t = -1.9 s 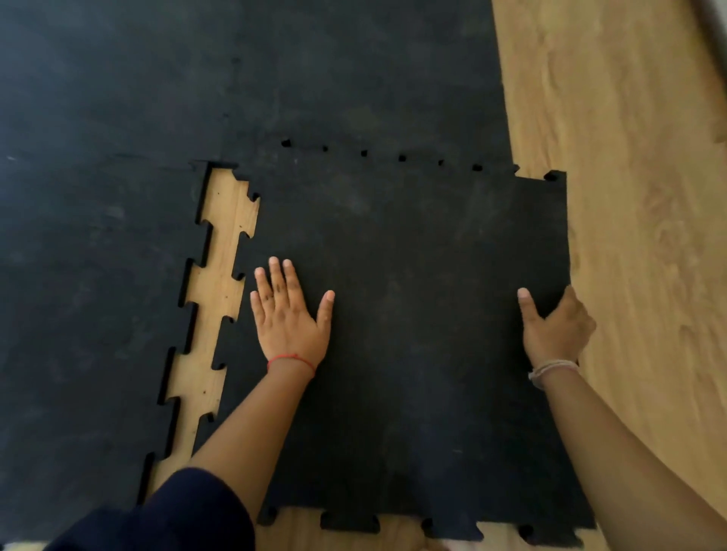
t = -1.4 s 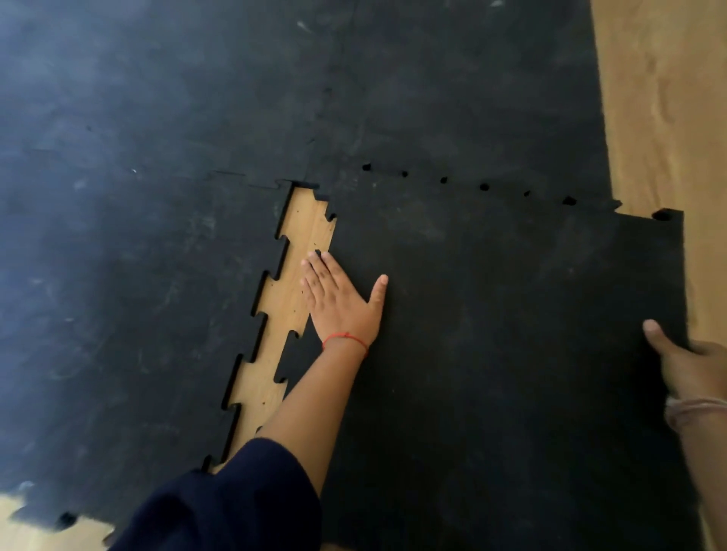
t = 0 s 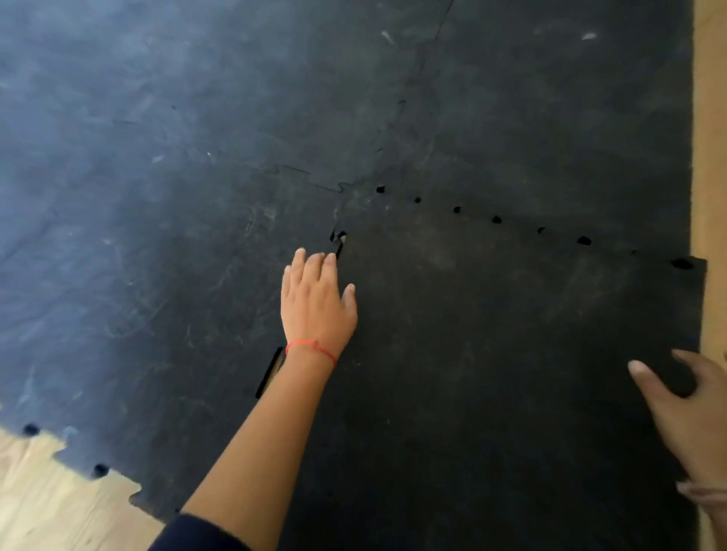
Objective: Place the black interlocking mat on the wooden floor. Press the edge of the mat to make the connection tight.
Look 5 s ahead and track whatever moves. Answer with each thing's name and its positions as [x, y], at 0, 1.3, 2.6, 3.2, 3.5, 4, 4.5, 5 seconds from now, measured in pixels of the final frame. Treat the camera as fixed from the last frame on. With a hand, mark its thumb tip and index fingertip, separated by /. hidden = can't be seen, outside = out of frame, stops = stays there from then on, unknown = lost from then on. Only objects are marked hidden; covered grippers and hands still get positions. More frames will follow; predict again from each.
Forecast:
black interlocking mat tile: [488, 415] [440, 404] [431, 407] [435, 412] [433, 407] [432, 408] [430, 412] [441, 416]
left hand: [349, 286]/[327, 257] [190, 526]/outside [296, 472]/[264, 437] [299, 483]/[264, 446] [297, 477]/[262, 437] [297, 464]/[264, 423] [288, 466]/[250, 431] [276, 472]/[228, 454]
right hand: [621, 366]/[674, 362] [357, 277]/[384, 223] [275, 416]/[284, 355] [276, 418]/[282, 360] [291, 410]/[288, 364] [292, 426]/[274, 375] [279, 420]/[273, 368] [281, 439]/[281, 376]

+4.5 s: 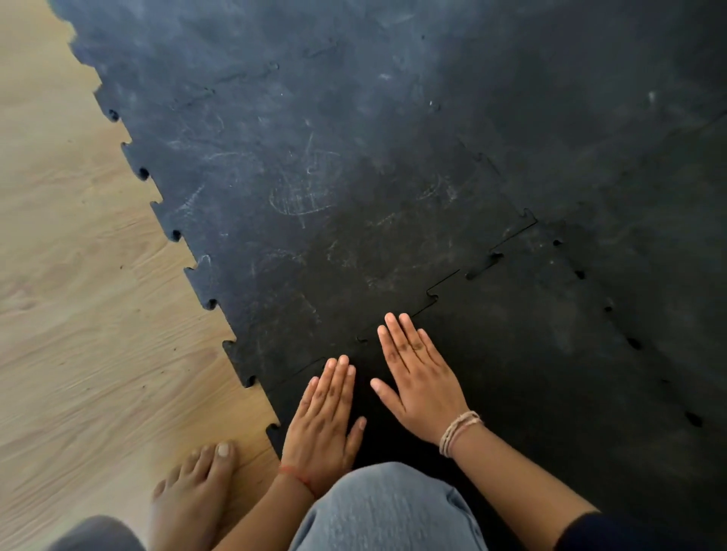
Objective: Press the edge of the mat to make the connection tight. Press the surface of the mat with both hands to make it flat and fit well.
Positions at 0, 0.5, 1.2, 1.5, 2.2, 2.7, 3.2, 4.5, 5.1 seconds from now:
black interlocking mat tile: [520, 464] [523, 472] [529, 431] [530, 413] [526, 400] [537, 400] [539, 392] [548, 376] [548, 392]
left hand: [359, 409]/[342, 360] [347, 406]/[312, 363] [460, 325]/[447, 287] [459, 326]/[448, 289] [476, 321]/[469, 280] [547, 290]/[541, 243] [543, 301]/[530, 258] [556, 250]/[565, 219] [527, 304]/[518, 268]
right hand: [373, 371]/[385, 324] [364, 385]/[385, 334] [467, 318]/[494, 297] [465, 318]/[490, 299] [490, 290]/[528, 275] [546, 349]/[585, 352] [560, 280]/[595, 261] [555, 296]/[590, 292] [555, 345]/[587, 349]

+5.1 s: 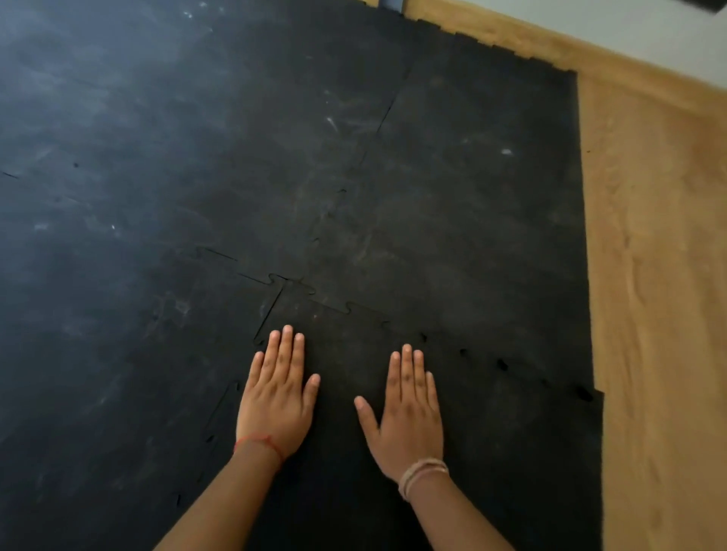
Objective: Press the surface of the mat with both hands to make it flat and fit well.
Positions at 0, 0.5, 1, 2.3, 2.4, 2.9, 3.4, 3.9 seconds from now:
black interlocking mat tile: [369, 458] [388, 476] [406, 457] [425, 489] [417, 489] outside stops
left hand: [314, 372]/[294, 336] [446, 401]/[427, 357] [488, 391]/[468, 332] [529, 443]/[509, 393] [506, 463]/[491, 414] [509, 488]/[499, 424] outside/[410, 506] outside
right hand: [362, 392]/[399, 364] [456, 440]/[490, 420] [477, 419]/[512, 391] [556, 517]/[583, 492] outside/[590, 539] outside outside outside

